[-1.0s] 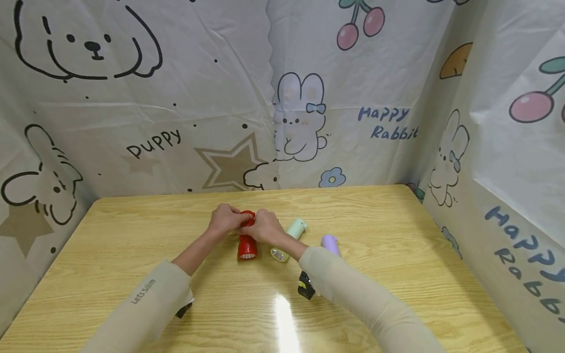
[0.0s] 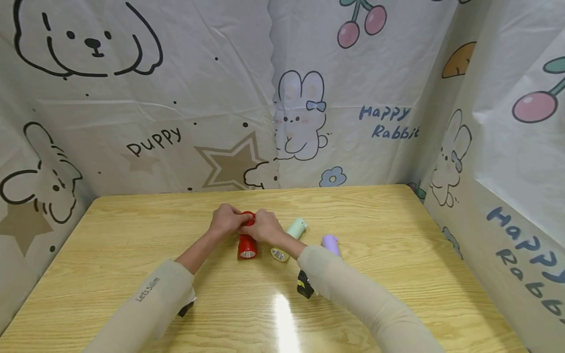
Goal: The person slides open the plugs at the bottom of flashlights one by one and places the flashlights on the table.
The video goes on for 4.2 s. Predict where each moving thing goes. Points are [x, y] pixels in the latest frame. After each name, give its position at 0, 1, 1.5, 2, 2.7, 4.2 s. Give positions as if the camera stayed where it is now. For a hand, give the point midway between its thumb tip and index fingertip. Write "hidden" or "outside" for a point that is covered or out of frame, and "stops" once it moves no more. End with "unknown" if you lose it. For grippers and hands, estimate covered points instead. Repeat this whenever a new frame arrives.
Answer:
right hand: [242, 228] [242, 228] [243, 228] [246, 223] [255, 209] [279, 216]

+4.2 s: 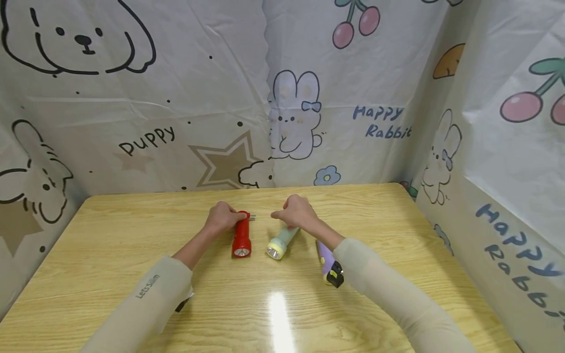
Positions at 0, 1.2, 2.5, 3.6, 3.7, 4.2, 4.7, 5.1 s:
right hand: [274, 215] [284, 220] [282, 223] [279, 224] [279, 224] [280, 226] [279, 224] [277, 219]

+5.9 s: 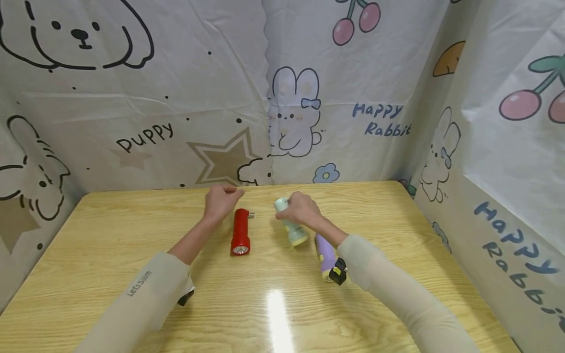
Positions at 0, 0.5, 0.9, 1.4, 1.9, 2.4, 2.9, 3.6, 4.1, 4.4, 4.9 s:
mint green flashlight: [290, 223] [292, 218] [289, 216] [285, 212] [284, 208] [283, 205] [282, 205] stops
left hand: [237, 190] [249, 188] [255, 189] [255, 186] [257, 185] stops
right hand: [278, 214] [278, 211] [274, 208] [272, 203] [272, 201] [271, 199] stops

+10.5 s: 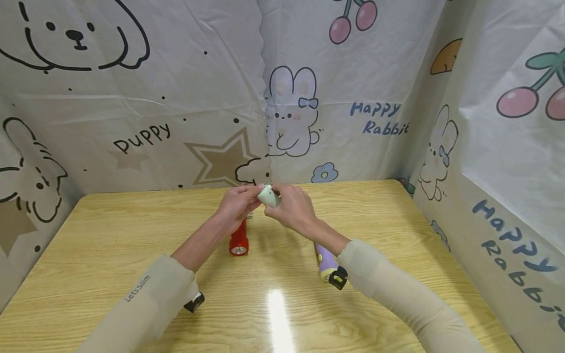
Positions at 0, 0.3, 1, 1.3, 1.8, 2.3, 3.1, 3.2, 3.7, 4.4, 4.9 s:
mint green flashlight: [277, 204] [277, 204] [278, 206] [279, 206] [280, 209] [280, 213] stops
left hand: [258, 187] [258, 187] [258, 187] [261, 187] [265, 191] [263, 193] [262, 195] [262, 194] [263, 195] stops

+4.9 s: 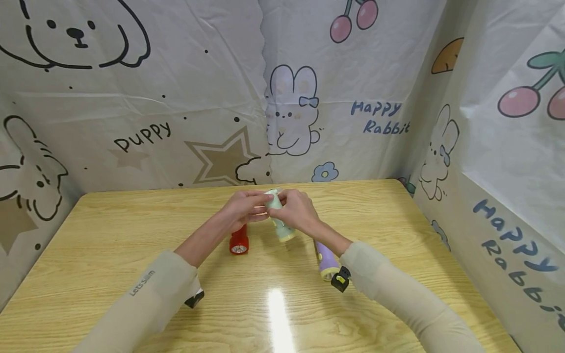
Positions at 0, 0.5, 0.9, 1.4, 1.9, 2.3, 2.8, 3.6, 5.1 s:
left hand: [267, 196] [268, 196] [269, 197] [269, 199] [268, 203] [269, 205] [269, 207] stops
right hand: [267, 206] [268, 207] [269, 208] [268, 211] [270, 214] stops

